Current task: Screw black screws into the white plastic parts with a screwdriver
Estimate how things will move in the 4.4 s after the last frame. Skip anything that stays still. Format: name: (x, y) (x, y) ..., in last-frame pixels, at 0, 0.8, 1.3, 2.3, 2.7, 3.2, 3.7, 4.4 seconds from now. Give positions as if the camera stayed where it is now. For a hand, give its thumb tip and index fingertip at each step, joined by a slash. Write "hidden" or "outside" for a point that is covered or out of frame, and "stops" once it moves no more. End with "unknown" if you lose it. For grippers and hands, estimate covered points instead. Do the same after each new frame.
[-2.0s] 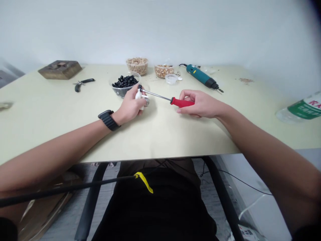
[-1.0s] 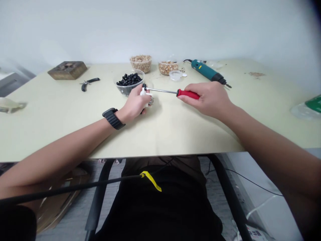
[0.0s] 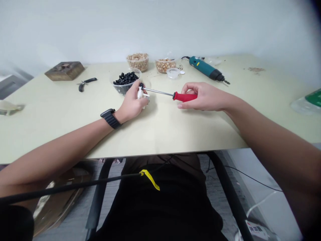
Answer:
red-handled screwdriver: (176, 96) (176, 93) (176, 95) (173, 80) (179, 78) (179, 79) (172, 89) (179, 79)
white plastic part: (142, 94) (144, 95) (143, 94) (169, 95) (176, 98) (176, 99) (171, 107) (166, 115)
left hand: (152, 102)/(143, 92) (152, 99)/(144, 90) (151, 100)/(143, 90) (168, 86)/(165, 93) (169, 96)/(160, 98) (170, 99)/(161, 99) (175, 116)/(173, 97) (167, 123)/(172, 111)
right hand: (173, 106)/(182, 102) (175, 102)/(182, 97) (170, 99)/(181, 104) (168, 94)/(171, 92) (177, 95)/(178, 91) (176, 97)/(177, 91) (170, 108)/(173, 100) (171, 96)/(178, 91)

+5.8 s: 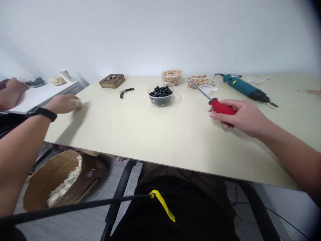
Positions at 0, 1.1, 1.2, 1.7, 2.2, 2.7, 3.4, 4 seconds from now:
red-handled screwdriver: (214, 102) (211, 102) (212, 102) (203, 109) (192, 120) (201, 108) (208, 106) (205, 112)
white plastic part: hidden (195, 120) (193, 120) (208, 130) (205, 131) (212, 118) (191, 115) (185, 117)
right hand: (203, 116)/(211, 114) (202, 116)/(208, 112) (202, 117)/(208, 112) (193, 135)/(192, 114) (186, 136)/(185, 118) (191, 121)/(194, 105) (199, 115)/(202, 113) (205, 117)/(203, 117)

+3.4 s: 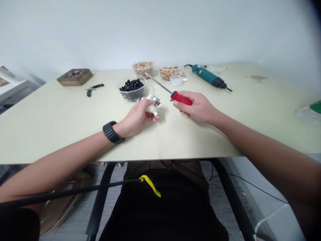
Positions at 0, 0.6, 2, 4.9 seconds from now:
red-handled screwdriver: (175, 96) (175, 102) (176, 103) (176, 95)
white plastic part: (151, 106) (145, 107) (145, 108) (168, 111)
left hand: (156, 96)/(154, 100) (150, 117)/(146, 101) (152, 119)/(145, 105) (166, 102)/(162, 107)
right hand: (166, 105)/(172, 103) (175, 107)/(175, 107) (177, 107)/(177, 107) (166, 114)/(170, 105)

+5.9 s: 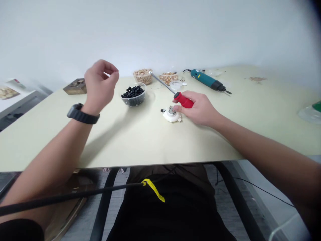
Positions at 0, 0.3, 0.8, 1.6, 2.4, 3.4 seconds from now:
left hand: (119, 75)/(116, 76) (134, 92)/(138, 90) (130, 89)/(129, 89) (134, 91)/(136, 91) (126, 77)/(120, 86) (126, 89)/(124, 98)
right hand: (172, 107)/(173, 104) (175, 105)/(176, 101) (175, 105)/(176, 100) stops

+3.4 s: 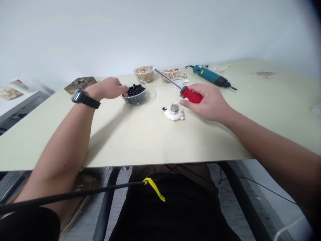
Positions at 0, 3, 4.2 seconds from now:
small black screw: hidden (127, 76) (160, 106)
left hand: (126, 88)/(125, 97) (127, 73)/(129, 79) (165, 109)/(164, 103)

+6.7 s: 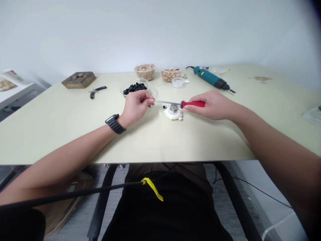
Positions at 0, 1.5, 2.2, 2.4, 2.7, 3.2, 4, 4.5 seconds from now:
right hand: (181, 109)/(196, 113) (189, 108)/(192, 103) (189, 109)/(191, 97) (188, 107)/(192, 102) (189, 110)/(194, 102) (190, 109)/(194, 103) (192, 110)/(196, 102) (189, 111)/(193, 107)

